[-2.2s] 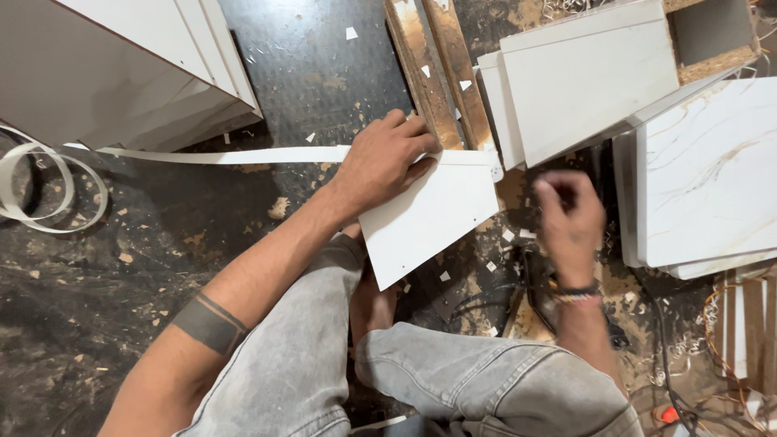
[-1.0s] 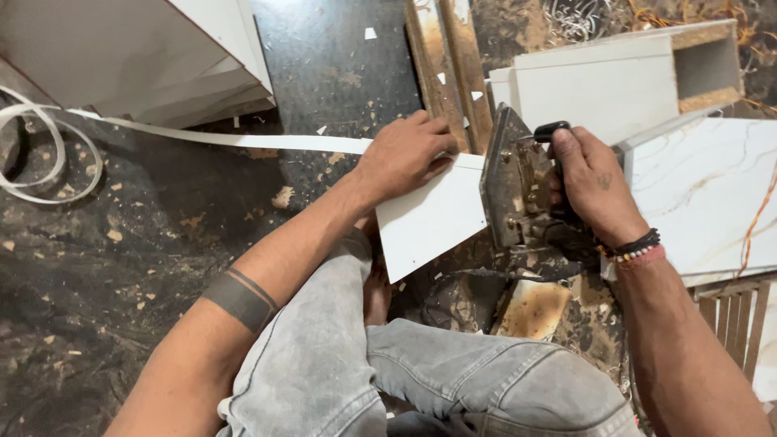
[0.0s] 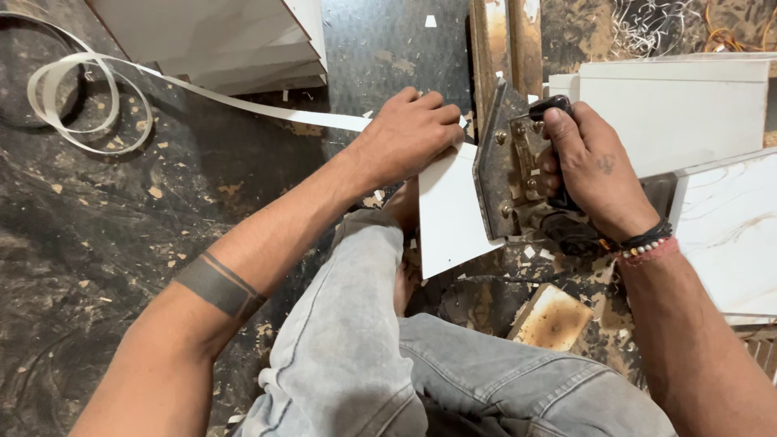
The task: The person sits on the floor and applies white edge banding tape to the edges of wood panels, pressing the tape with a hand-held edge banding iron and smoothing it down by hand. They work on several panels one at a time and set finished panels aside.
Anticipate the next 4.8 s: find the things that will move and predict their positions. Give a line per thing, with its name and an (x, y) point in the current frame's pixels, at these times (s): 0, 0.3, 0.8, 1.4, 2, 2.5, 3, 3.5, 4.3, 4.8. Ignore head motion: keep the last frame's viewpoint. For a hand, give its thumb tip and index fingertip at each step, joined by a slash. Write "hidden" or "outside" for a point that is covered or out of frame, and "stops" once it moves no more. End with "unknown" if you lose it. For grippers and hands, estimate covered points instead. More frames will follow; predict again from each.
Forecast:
white trapezoid wood panel: (452, 206) (466, 207) (463, 207) (445, 212) (447, 218) (447, 218) (447, 218) (447, 218) (464, 200) (473, 208)
metal iron with black handle: (522, 164) (556, 179) (538, 175) (475, 153) (446, 147) (438, 149) (448, 148) (456, 150) (572, 207) (568, 306)
white edge banding strip: (164, 76) (165, 77) (163, 78) (151, 76) (122, 74) (126, 79) (128, 74) (156, 88) (144, 109) (144, 109)
left hand: (447, 145)/(449, 139) (448, 144)/(447, 140) (447, 146)/(452, 139) (426, 140)/(427, 129) (424, 132)/(417, 129) (422, 130)/(417, 126) (419, 123)/(410, 121) (338, 155)/(350, 134) (423, 140)/(426, 129) (468, 156)/(475, 149)
right hand: (551, 111)/(546, 137) (595, 133)/(588, 154) (571, 122)/(568, 148) (505, 95)/(501, 112) (478, 86)/(487, 108) (473, 86)/(483, 106) (473, 88)/(488, 104) (473, 88)/(487, 100) (596, 165)/(588, 179) (571, 281)/(580, 279)

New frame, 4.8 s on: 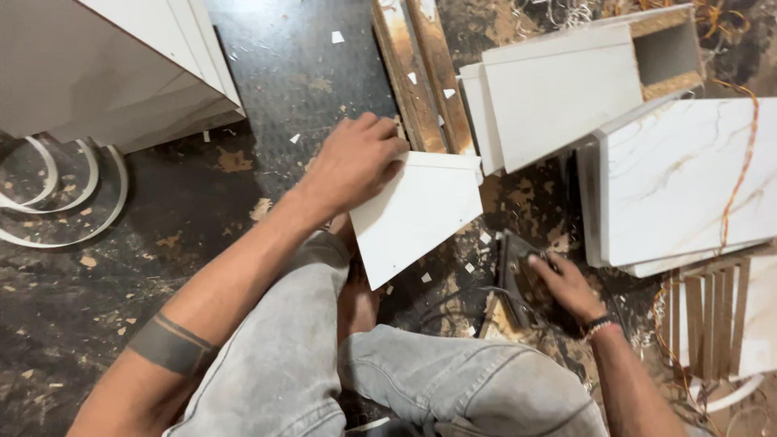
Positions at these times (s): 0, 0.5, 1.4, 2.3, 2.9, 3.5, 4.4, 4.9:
white trapezoid wood panel: (413, 209) (409, 211) (409, 209) (408, 208) (407, 211) (394, 216) (409, 211) (407, 209)
left hand: (394, 161)/(400, 153) (385, 166)/(389, 152) (356, 157)/(357, 152) (351, 153)/(351, 150) (402, 120)/(381, 120) (369, 120)/(356, 129) (381, 119)/(366, 137) (383, 122)/(369, 137)
right hand: (529, 257)/(539, 253) (477, 184)/(486, 157) (449, 165)/(449, 153) (455, 85)/(431, 123) (452, 96)/(445, 129) (383, 106)/(400, 127) (477, 164)/(473, 167) (473, 166)/(484, 169)

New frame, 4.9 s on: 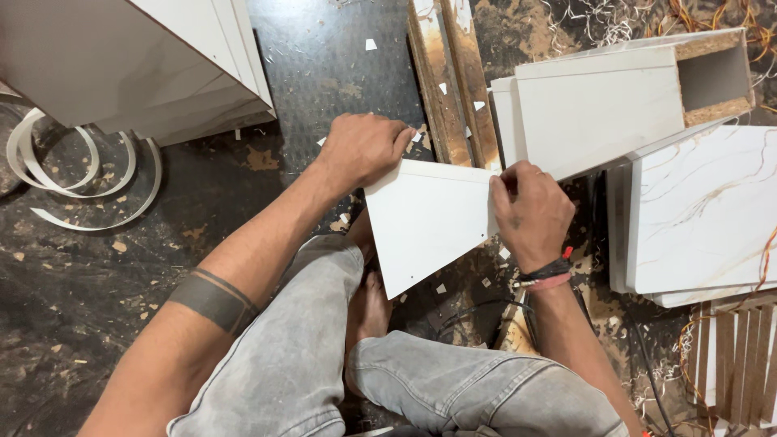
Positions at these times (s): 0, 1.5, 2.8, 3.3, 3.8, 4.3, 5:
left hand: (410, 131)/(395, 144) (424, 189)/(426, 142) (466, 174)/(474, 168) (481, 182)/(490, 174) (480, 181)/(516, 163) (371, 167)/(386, 148) (128, 223)/(92, 203)
right hand: (498, 180)/(509, 184) (492, 123)/(496, 130) (506, 187)/(504, 193) (502, 187)/(499, 194) (507, 186)/(503, 191) (506, 184)/(504, 187) (544, 210)/(539, 211)

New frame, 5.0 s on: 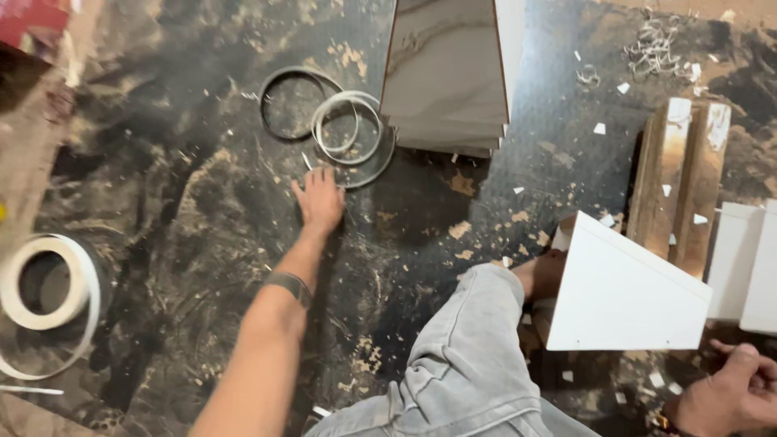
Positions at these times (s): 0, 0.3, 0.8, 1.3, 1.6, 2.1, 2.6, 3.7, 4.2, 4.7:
white trapezoid wood panel: (623, 291) (623, 291) (623, 291) (616, 292) (611, 270) (588, 249) (591, 254) (594, 253) stops
white edge banding strip: (350, 136) (367, 144) (521, 180) (436, 257) (415, 234) (438, 218) (443, 221) (423, 197) (395, 215) (450, 213)
scorched wooden support rails: (680, 182) (680, 182) (680, 182) (680, 182) (680, 182) (676, 196) (663, 216) (676, 217) stops
left hand: (342, 188)/(330, 165) (376, 229)/(370, 207) (483, 160)/(499, 126) (565, 308)/(550, 298) (558, 278)/(548, 277) (523, 249)/(519, 255) (535, 259)/(529, 261) (342, 141)/(347, 122) (366, 136)/(380, 121) (589, 311)/(597, 304)
right hand: (735, 360)/(727, 358) (655, 352)/(708, 333) (651, 327)/(680, 319) (647, 349)/(678, 334) (627, 334)/(669, 305) (623, 316)/(664, 287) (591, 343)/(624, 316) (703, 332)/(699, 329) (667, 322)/(669, 312) (661, 318)/(671, 309)

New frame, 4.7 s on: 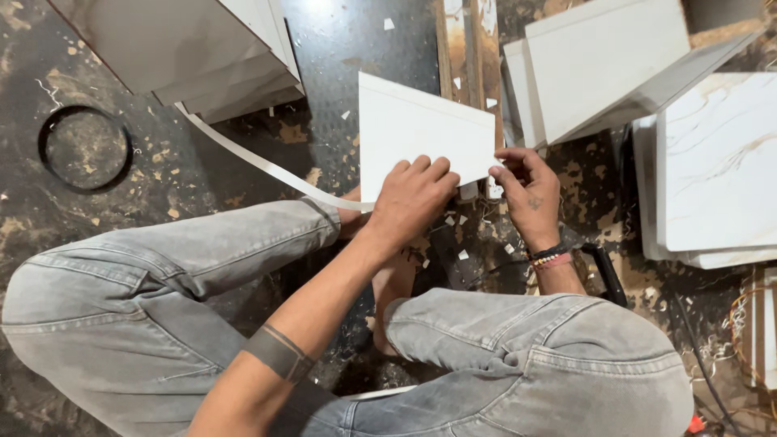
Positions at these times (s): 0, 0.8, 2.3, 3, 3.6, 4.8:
white trapezoid wood panel: (421, 134) (418, 132) (420, 126) (413, 131) (417, 139) (403, 120)
metal iron with black handle: (592, 273) (587, 268) (520, 193) (464, 195) (514, 186) (397, 212)
left hand: (439, 191)/(441, 181) (452, 186)/(447, 178) (460, 186)/(454, 175) (405, 197)/(402, 195) (415, 196)/(404, 196) (375, 200)/(371, 198)
right hand: (493, 167)/(498, 155) (627, 220)/(618, 247) (534, 147)/(550, 165) (468, 155)/(491, 161) (518, 134)/(540, 149) (396, 156)/(423, 172)

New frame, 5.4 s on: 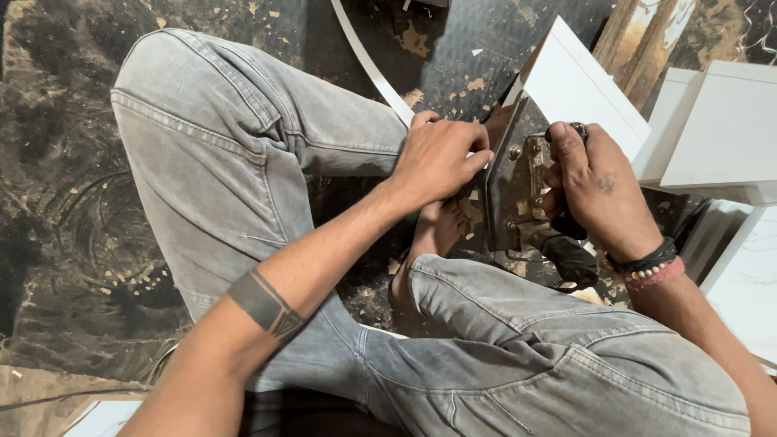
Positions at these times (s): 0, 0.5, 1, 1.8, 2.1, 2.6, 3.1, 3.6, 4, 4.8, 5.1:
white trapezoid wood panel: (577, 91) (577, 91) (572, 93) (590, 120) (580, 119) (578, 119) (587, 121) (579, 119) (583, 115) (561, 124) (557, 114)
metal iron with black handle: (529, 182) (542, 182) (578, 183) (616, 284) (609, 310) (609, 314) (609, 314) (609, 314) (609, 314) hidden hidden
white edge banding strip: (368, 63) (348, 65) (399, 77) stops
left hand: (488, 155)/(483, 153) (430, 146)/(439, 112) (488, 164)/(483, 159) (494, 176)/(499, 147) (477, 168)/(484, 151) (477, 171)/(486, 153) (486, 175)/(494, 155) (489, 181)/(492, 158) (501, 167)/(486, 133) (495, 162)/(488, 138) (564, 213)/(602, 156)
right hand: (558, 127)/(557, 157) (555, 127)/(556, 156) (586, 136)/(591, 159) (614, 260)/(613, 278) (588, 301)/(599, 304) (581, 379)/(598, 389) (590, 334)/(593, 331) (551, 179)/(579, 168) (560, 173)/(571, 159) (660, 105)/(671, 89) (671, 118)/(686, 104)

